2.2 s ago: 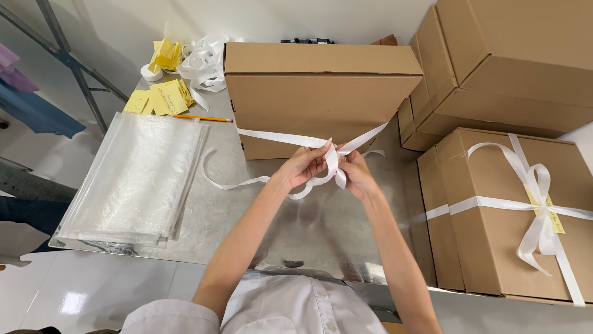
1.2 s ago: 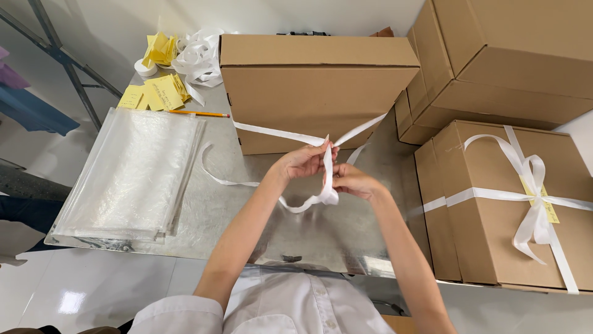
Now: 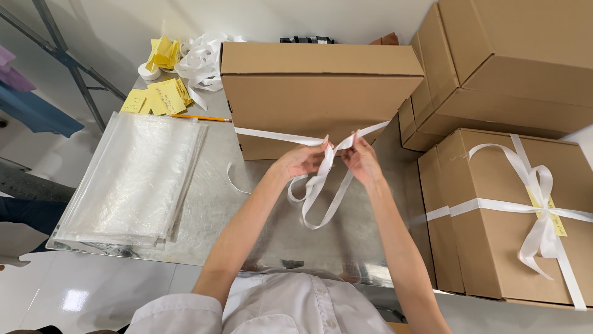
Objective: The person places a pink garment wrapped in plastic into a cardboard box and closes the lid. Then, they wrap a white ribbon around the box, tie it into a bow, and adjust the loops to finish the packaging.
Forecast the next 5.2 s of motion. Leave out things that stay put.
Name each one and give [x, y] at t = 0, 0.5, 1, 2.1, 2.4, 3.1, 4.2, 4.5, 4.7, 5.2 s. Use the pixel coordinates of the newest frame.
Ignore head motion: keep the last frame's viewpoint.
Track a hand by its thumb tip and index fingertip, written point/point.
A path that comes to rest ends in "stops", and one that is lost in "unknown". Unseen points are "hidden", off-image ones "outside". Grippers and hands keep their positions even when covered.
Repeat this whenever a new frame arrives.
long white ribbon: [330, 150] [325, 147] [322, 149] [306, 144] [300, 142] [298, 139] [302, 133] [311, 143] [312, 127] [312, 129]
left hand: [330, 141]/[334, 148] [331, 145]/[331, 142] [327, 147]/[326, 150] [286, 147]/[290, 144] [279, 141]/[289, 135] [267, 124]/[271, 126] [339, 103]/[337, 108] [370, 105]/[366, 118] [352, 71]/[360, 76] [312, 37]/[313, 50]
right hand: [356, 133]/[352, 132] [329, 137]/[331, 140] [326, 146]/[324, 151] [317, 155]/[317, 154] [314, 158]/[314, 156] [316, 160]/[314, 157] [303, 161]/[301, 160] [294, 158]/[295, 160] [296, 161]/[296, 159] [296, 175]/[303, 178]

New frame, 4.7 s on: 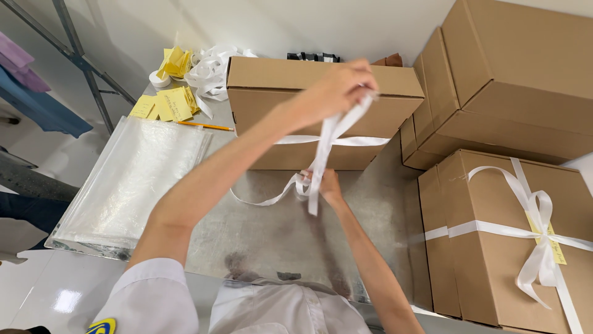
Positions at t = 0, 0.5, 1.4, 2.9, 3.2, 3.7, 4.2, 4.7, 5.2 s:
brown cardboard box: [321, 113] [321, 113] [321, 113] [321, 113] [321, 113] [321, 113] [321, 113] [317, 111] [306, 109]
long white ribbon: [324, 143] [323, 144] [324, 140] [323, 136] [322, 135] [319, 140] [320, 135] [321, 136] [308, 134]
left hand: [368, 92]/[376, 97] [330, 58]/[330, 69] [335, 20]/[315, 28] [335, 104]/[332, 103] [340, 74]/[338, 78] [333, 74]/[325, 72] [328, 69]/[321, 66] [341, 97]/[329, 63] [322, 105]/[311, 53]
right hand: [305, 174]/[304, 172] [304, 188]/[310, 191] [306, 185]/[306, 190] [306, 183]/[308, 184] [306, 180]/[309, 182] [299, 183]/[302, 182] [296, 181]/[298, 181] [289, 187]/[290, 186] [302, 182]/[305, 184]

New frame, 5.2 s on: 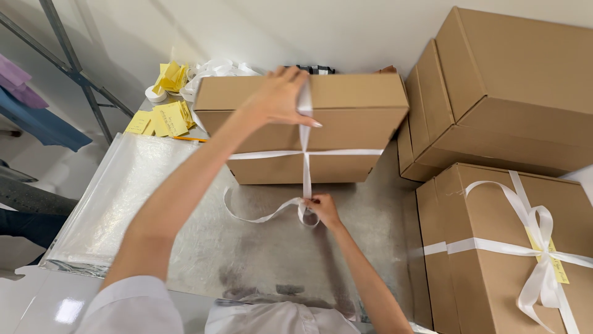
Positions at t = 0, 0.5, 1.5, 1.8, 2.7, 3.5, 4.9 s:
brown cardboard box: [303, 128] [248, 111] [247, 183] [244, 218] [286, 206] [289, 201] [286, 166]
long white ribbon: [306, 153] [243, 144] [204, 174] [230, 186] [270, 190] [274, 189] [300, 164]
left hand: [318, 128]/[306, 75] [210, 127]/[185, 64] [223, 214]/[195, 148] [239, 242]/[225, 184] [280, 255]/[286, 243] [291, 228]/[285, 214] [310, 135]/[311, 134]
right hand: [300, 200]/[304, 202] [307, 173]/[307, 171] [318, 119]/[313, 119] [318, 124]/[313, 125] [320, 166]/[313, 161] [315, 170]/[310, 163] [324, 113]/[311, 104]

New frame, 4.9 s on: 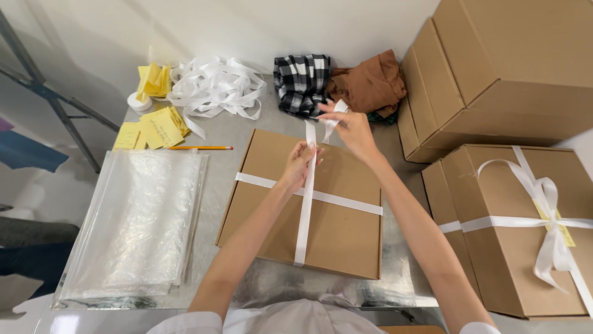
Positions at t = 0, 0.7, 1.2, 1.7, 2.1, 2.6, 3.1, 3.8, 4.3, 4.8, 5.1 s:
long white ribbon: [309, 181] [315, 178] [304, 180] [293, 182] [282, 185] [298, 181] [307, 179] [311, 177] [313, 176] [317, 185] [318, 186]
left hand: [314, 146]/[315, 144] [318, 143]/[321, 143] [304, 137]/[305, 138] [294, 135]/[295, 135] [277, 138]/[278, 138] [319, 138]/[316, 138] [326, 140]/[322, 140] [311, 161]/[310, 166] [306, 166]/[310, 168] [314, 206]/[318, 208] [303, 185]/[309, 196]
right hand: [333, 125]/[318, 118] [334, 136]/[320, 125] [349, 152]/[352, 129] [309, 151]/[308, 157] [294, 167]/[287, 166] [286, 180]/[281, 181] [303, 175]/[294, 175] [306, 170]/[299, 173] [311, 168]/[304, 164] [315, 166]/[311, 166] [312, 165]/[309, 169]

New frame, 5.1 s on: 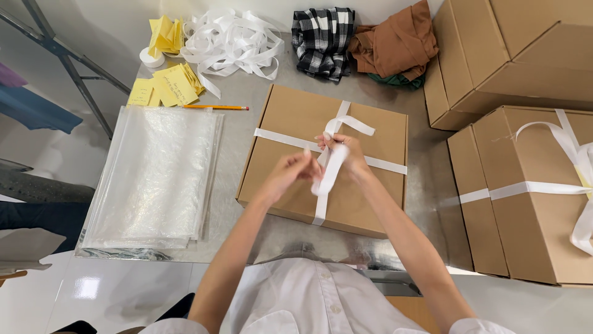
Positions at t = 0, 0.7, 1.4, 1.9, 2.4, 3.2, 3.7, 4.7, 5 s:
left hand: [314, 152]/[320, 164] [330, 153]/[322, 154] [331, 156]/[325, 158] [330, 155]/[322, 159] [332, 156]/[324, 159] [327, 157]/[319, 156] [327, 157]/[320, 156] [312, 148]/[311, 148] [310, 152]/[310, 149]
right hand: [323, 134]/[320, 138] [320, 133]/[321, 137] [331, 136]/[332, 123] [339, 129]/[336, 115] [337, 140]/[333, 127] [376, 174]/[381, 159] [344, 157]/[348, 147] [350, 164]/[331, 159] [352, 164]/[330, 161]

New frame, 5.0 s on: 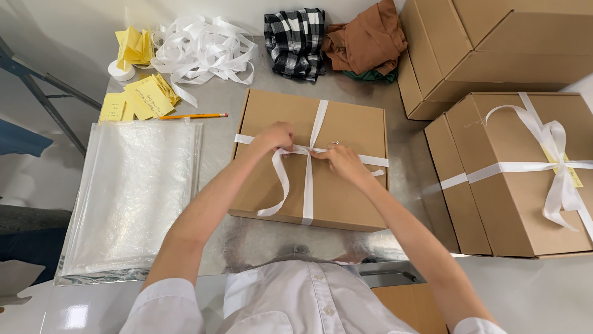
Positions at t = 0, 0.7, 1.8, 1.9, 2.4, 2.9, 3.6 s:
left hand: [291, 150]/[291, 147] [282, 163]/[285, 159] [298, 135]/[297, 138] [298, 127]/[295, 135] [304, 131]/[303, 125] [310, 145]/[313, 132] [285, 141]/[276, 144]

